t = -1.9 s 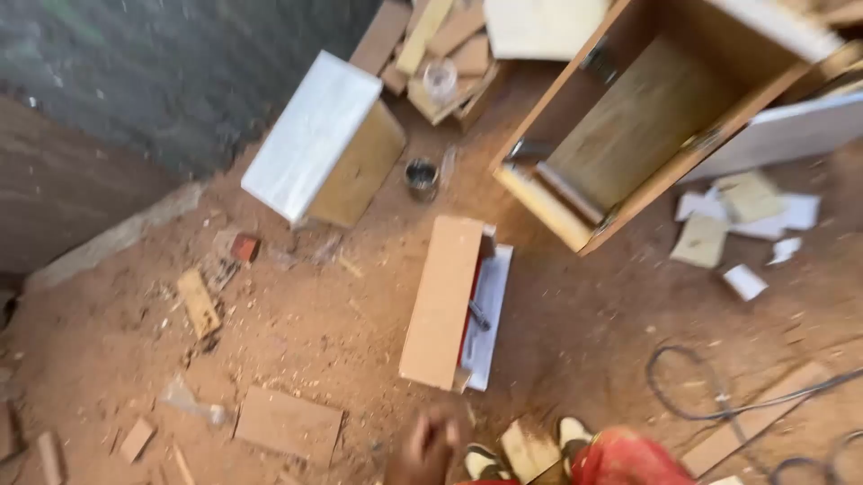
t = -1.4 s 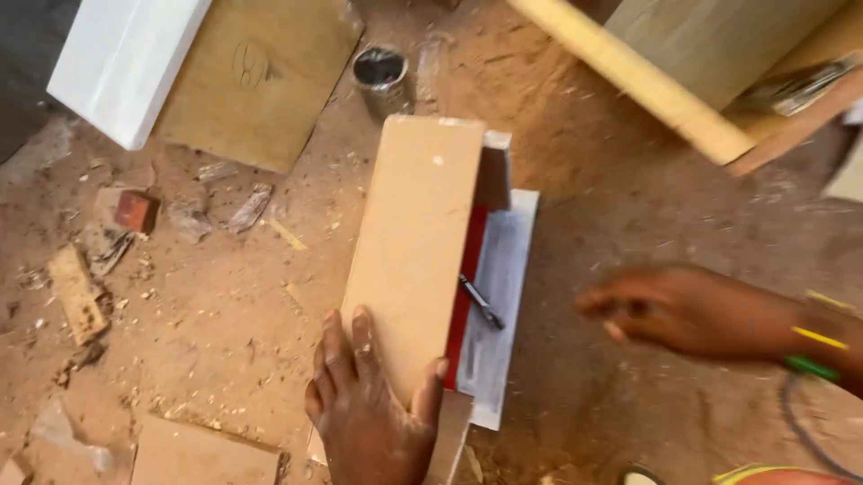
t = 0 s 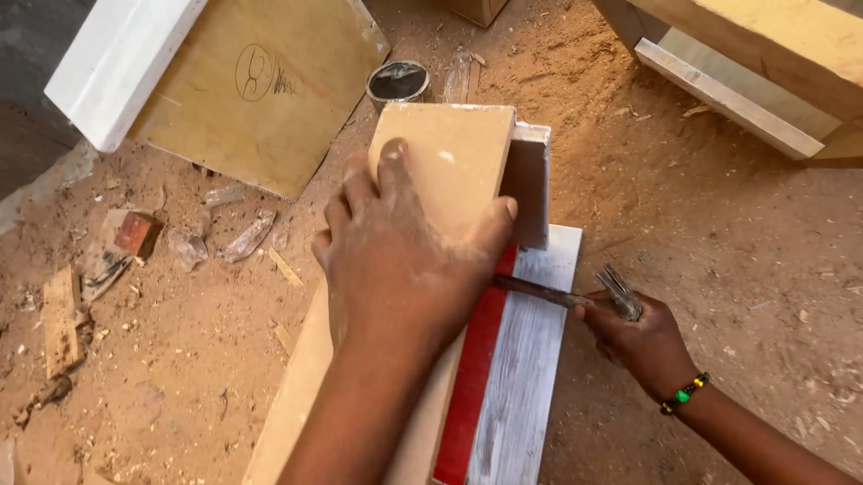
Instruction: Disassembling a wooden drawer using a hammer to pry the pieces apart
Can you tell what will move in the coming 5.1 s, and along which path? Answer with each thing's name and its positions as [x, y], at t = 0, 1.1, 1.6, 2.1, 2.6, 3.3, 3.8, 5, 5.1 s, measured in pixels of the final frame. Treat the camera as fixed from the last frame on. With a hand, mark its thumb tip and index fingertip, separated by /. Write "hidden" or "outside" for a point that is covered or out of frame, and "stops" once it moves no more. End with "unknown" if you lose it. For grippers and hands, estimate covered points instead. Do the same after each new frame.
wooden drawer with white front and red inner panel: [438, 317] [421, 346] [420, 352] stops
metal claw hammer: [580, 298] [534, 367] [489, 484] [476, 484] outside [476, 406] [460, 477] outside [431, 483]
right hand: [577, 310]/[585, 313] [564, 338]/[566, 333] [557, 457]/[529, 433] [546, 471]/[512, 432] [530, 478]/[503, 440] [520, 438]/[510, 411] outside/[504, 481] [540, 458]/[508, 395] [504, 449]/[489, 391]

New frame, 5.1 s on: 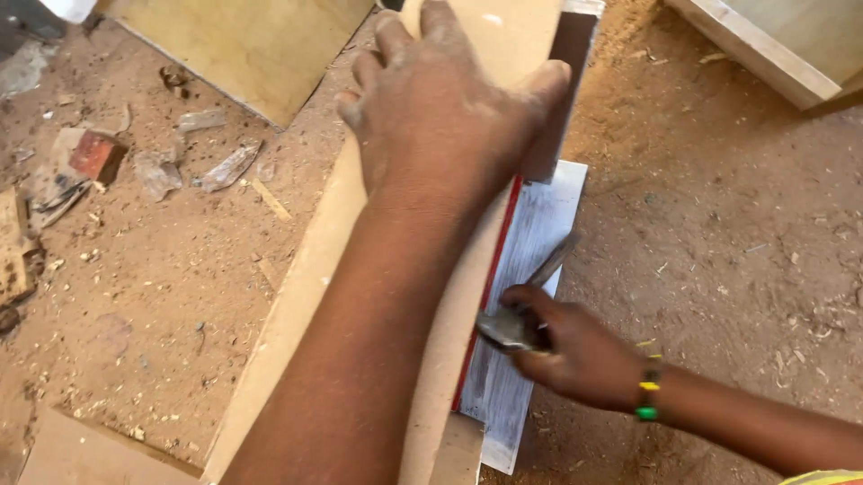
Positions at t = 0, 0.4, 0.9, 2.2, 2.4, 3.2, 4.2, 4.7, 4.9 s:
wooden drawer with white front and red inner panel: [438, 263] [438, 253] [443, 251] [447, 228] [472, 195] [455, 224] [439, 252] [436, 251] [431, 245]
metal claw hammer: [526, 299] [501, 315] [485, 328] [477, 319] [468, 307] [474, 338] [471, 322] [486, 287] [465, 340]
left hand: [558, 72]/[429, 7] [559, 71]/[437, 12] [556, 73]/[439, 17] [576, 59]/[462, 20] [543, 89]/[425, 22] [514, 98]/[403, 46] [549, 69]/[443, 28] [547, 74]/[420, 14] [541, 73]/[421, 10]
right hand: [516, 361]/[501, 308] [487, 346]/[476, 324] [493, 334]/[488, 318] [511, 334]/[469, 322] [491, 324]/[502, 307] [470, 349]/[478, 338] [478, 331]/[498, 327] [501, 302]/[517, 297] [481, 347]/[497, 335]

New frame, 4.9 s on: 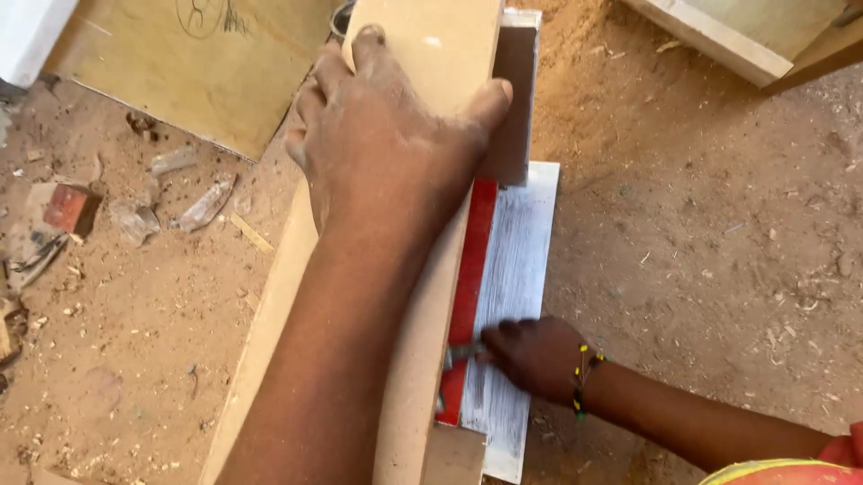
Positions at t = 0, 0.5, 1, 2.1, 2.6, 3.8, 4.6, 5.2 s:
metal claw hammer: [464, 353] [469, 319] [513, 293] [520, 301] [491, 315] [473, 381] [507, 341] [504, 349]
left hand: [498, 89]/[372, 38] [502, 90]/[371, 29] [503, 90]/[387, 44] [499, 92]/[377, 49] [503, 84]/[390, 47] [501, 90]/[381, 47] [502, 92]/[374, 39] [505, 84]/[363, 36]
right hand: [480, 358]/[495, 344] [491, 325]/[500, 327] [508, 285]/[512, 329] [553, 306]/[558, 291] [507, 329]/[479, 301] [465, 348]/[468, 364] [531, 412]/[495, 370] [527, 424]/[509, 410]

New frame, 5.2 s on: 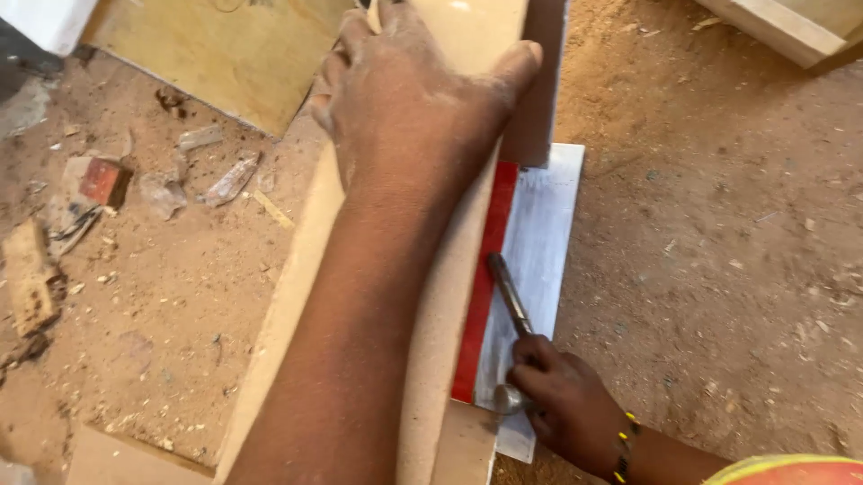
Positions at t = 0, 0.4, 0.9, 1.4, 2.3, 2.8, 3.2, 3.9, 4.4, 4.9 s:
wooden drawer with white front and red inner panel: [429, 249] [427, 247] [429, 235] [428, 237] [409, 224] [424, 243] [426, 233] [429, 225] [429, 223] [434, 218]
metal claw hammer: [518, 330] [487, 352] [504, 341] [495, 346] [609, 274] [504, 327] [513, 342] [499, 323] [546, 290] [532, 304]
left hand: [532, 52]/[388, 1] [530, 52]/[395, 5] [524, 51]/[407, 10] [533, 52]/[406, 8] [507, 40]/outside [517, 46]/outside [513, 49]/[389, 15] [513, 62]/[390, 20] [511, 53]/[392, 22] [509, 53]/[398, 27]
right hand: [538, 405]/[521, 390] [513, 416]/[493, 405] [527, 417]/[516, 408] [511, 417]/[499, 407] [625, 335]/[588, 309] [516, 392]/[507, 381] [542, 407]/[530, 402] [538, 377]/[520, 370] [548, 333]/[538, 270] [544, 325]/[532, 327]

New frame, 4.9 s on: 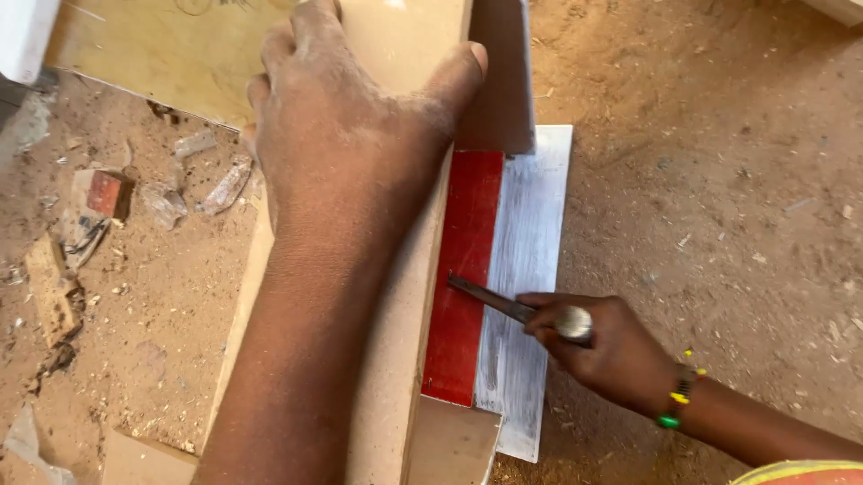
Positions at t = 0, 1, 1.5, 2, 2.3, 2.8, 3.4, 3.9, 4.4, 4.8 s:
wooden drawer with white front and red inner panel: [402, 242] [386, 232] [382, 237] [358, 240] [360, 251] [373, 259] [343, 266] [261, 318] [205, 344] [150, 391]
metal claw hammer: [526, 313] [525, 310] [500, 318] [501, 317] [584, 315] [486, 339] [685, 324] [688, 271] [418, 391] [291, 299]
left hand: [469, 56]/[345, 33] [459, 56]/outside [446, 45]/[309, 5] [432, 41]/[305, 11] [430, 37]/outside [435, 28]/outside [418, 92]/[309, 39] [130, 392]/[152, 316] [71, 430]/outside [40, 455]/outside
right hand: [538, 335]/[527, 338] [547, 326]/[526, 302] [517, 357]/[502, 341] [534, 363]/[503, 344] [584, 340]/[560, 286] [478, 393]/[471, 362] [620, 374]/[656, 336] [669, 287]/[679, 307] [406, 416]/[417, 410] [287, 317]/[292, 301]

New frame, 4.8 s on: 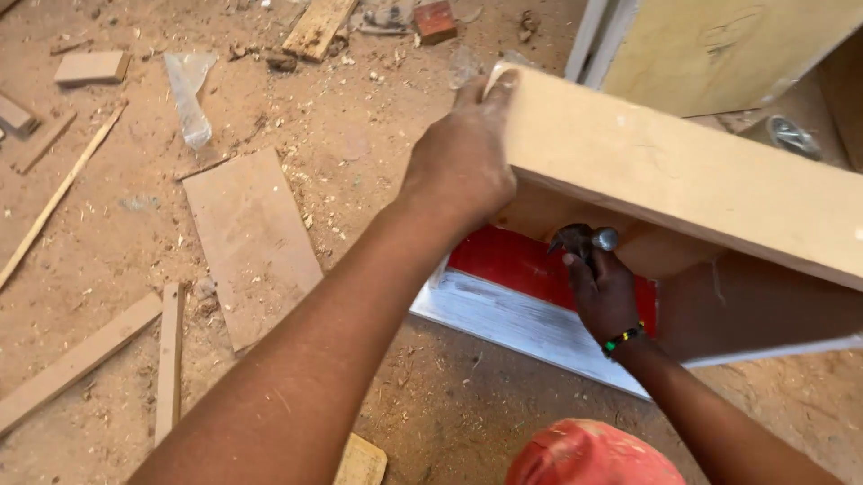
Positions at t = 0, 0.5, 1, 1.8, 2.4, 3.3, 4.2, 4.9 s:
wooden drawer with white front and red inner panel: [627, 236] [658, 228] [666, 217] [675, 221] [690, 215] [612, 224] [679, 206] [674, 215]
metal claw hammer: [584, 249] [600, 253] [570, 242] [600, 278] [621, 303] hidden [622, 302] [645, 296]
left hand: [471, 173]/[506, 72] [487, 165]/[511, 69] [484, 168]/[517, 69] [615, 210]/[679, 110] [613, 209]/[680, 106] [631, 195]/[683, 108] [623, 220]/[680, 107] [626, 217]/[676, 113]
right hand: [572, 256]/[570, 248] [581, 257]/[585, 244] [562, 250]/[562, 237] [578, 266]/[571, 265] [623, 325]/[614, 319] [604, 257]/[622, 265] [610, 329]/[608, 334] [632, 295]/[630, 291]

